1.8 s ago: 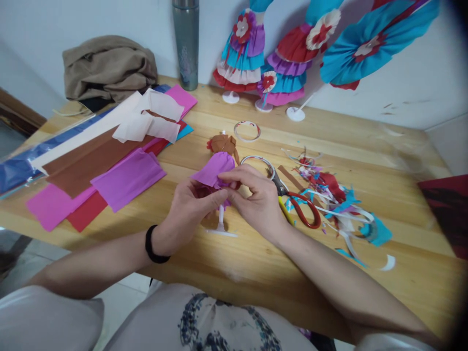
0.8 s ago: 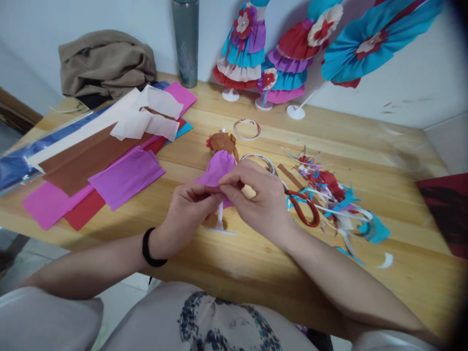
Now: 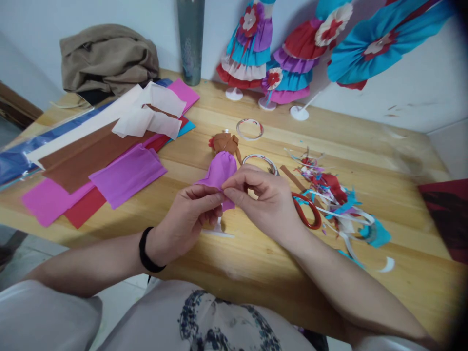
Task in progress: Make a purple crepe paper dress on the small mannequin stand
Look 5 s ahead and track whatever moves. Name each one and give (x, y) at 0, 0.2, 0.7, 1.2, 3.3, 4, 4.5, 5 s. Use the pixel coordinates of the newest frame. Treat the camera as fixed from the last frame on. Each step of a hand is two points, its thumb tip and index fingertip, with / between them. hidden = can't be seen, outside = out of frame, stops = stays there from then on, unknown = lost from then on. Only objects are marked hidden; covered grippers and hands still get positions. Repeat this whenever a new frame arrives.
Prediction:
small mannequin with brown and purple paper dress: (222, 169) (222, 169) (221, 169) (222, 171) hidden (291, 129) (356, 165) (313, 156)
left hand: (232, 196)/(225, 200) (228, 197)/(223, 200) (219, 198)/(222, 203) (229, 191)/(221, 205) unknown
right hand: (225, 188)/(226, 198) (227, 190)/(222, 201) (242, 200)/(230, 211) (245, 179)/(236, 184) (374, 137)/(390, 90) (380, 131)/(357, 117) (424, 130)/(378, 116) (336, 118)/(313, 113)

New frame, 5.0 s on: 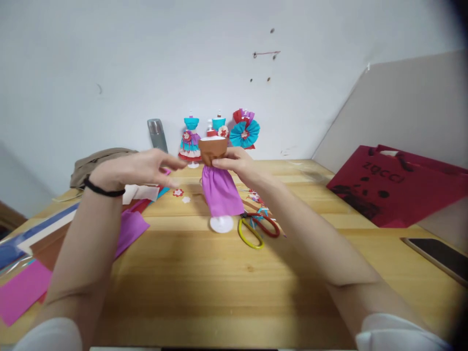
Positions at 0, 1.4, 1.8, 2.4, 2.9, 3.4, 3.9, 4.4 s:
small mannequin with brown and purple paper dress: (217, 180) (184, 168) (186, 168) (179, 167) (187, 174) (193, 178) (203, 180) (221, 171)
left hand: (181, 181)/(189, 166) (174, 142)/(176, 140) (176, 142)/(179, 141) (176, 139)/(173, 146) (192, 152)/(191, 155) (202, 157)/(198, 159) (209, 178)/(213, 164) (205, 194)/(213, 172)
right hand: (211, 165)/(210, 165) (202, 182)/(197, 166) (216, 179)/(207, 166) (212, 181)/(204, 166) (197, 180)/(198, 171) (199, 179)/(198, 170) (206, 168)/(204, 165) (220, 156)/(220, 153)

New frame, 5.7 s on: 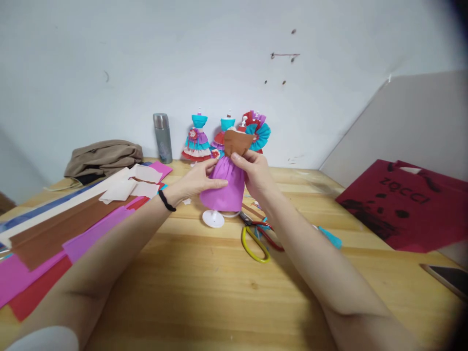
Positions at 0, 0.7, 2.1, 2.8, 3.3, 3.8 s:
small mannequin with brown and purple paper dress: (229, 174) (224, 177) (228, 172) (213, 173) (200, 167) (206, 171)
left hand: (230, 183)/(231, 166) (210, 192)/(215, 184) (207, 190)/(216, 179) (221, 176)/(225, 159) (209, 169)/(206, 159) (214, 176)/(214, 165)
right hand: (230, 155)/(230, 152) (224, 159)/(224, 158) (233, 154)/(234, 153) (214, 165)/(213, 163) (226, 215)/(232, 211) (220, 193)/(218, 189)

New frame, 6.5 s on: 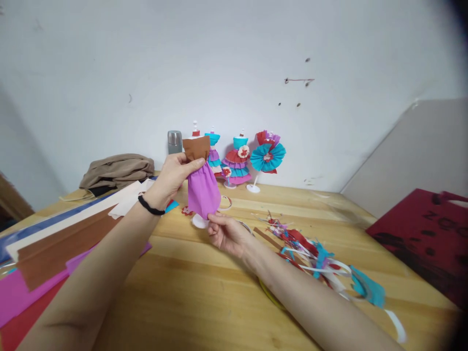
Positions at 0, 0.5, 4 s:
small mannequin with brown and purple paper dress: (200, 176) (209, 194) (217, 201)
left hand: (210, 162)/(205, 162) (220, 178)/(216, 179) (203, 203)/(213, 190)
right hand: (202, 216)/(209, 218) (217, 222)/(234, 230) (220, 204)/(216, 190)

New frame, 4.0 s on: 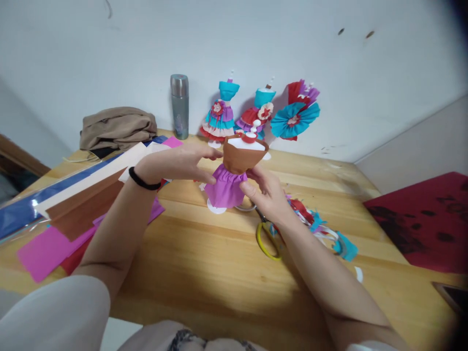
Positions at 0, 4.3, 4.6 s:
small mannequin with brown and purple paper dress: (232, 177) (240, 170) (240, 170)
left hand: (217, 180)/(227, 163) outside/(347, 329) (298, 276)/(281, 256)

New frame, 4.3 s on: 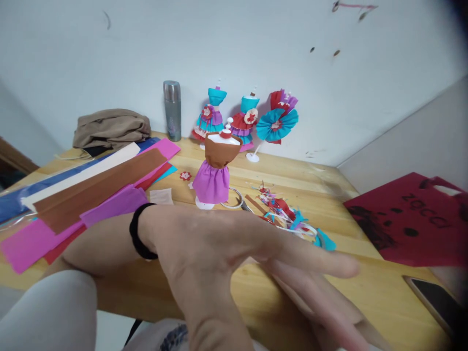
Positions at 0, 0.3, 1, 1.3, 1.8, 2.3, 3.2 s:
pale pink crepe paper strip: hidden (194, 247) (210, 217) (223, 219) (212, 218) (215, 195) (205, 177)
left hand: (255, 348)/(292, 290) (253, 247)/(244, 233) (236, 200)/(232, 191) (252, 201)/(251, 197) (244, 206)/(246, 208) (229, 205)/(216, 210) (191, 184)/(186, 187)

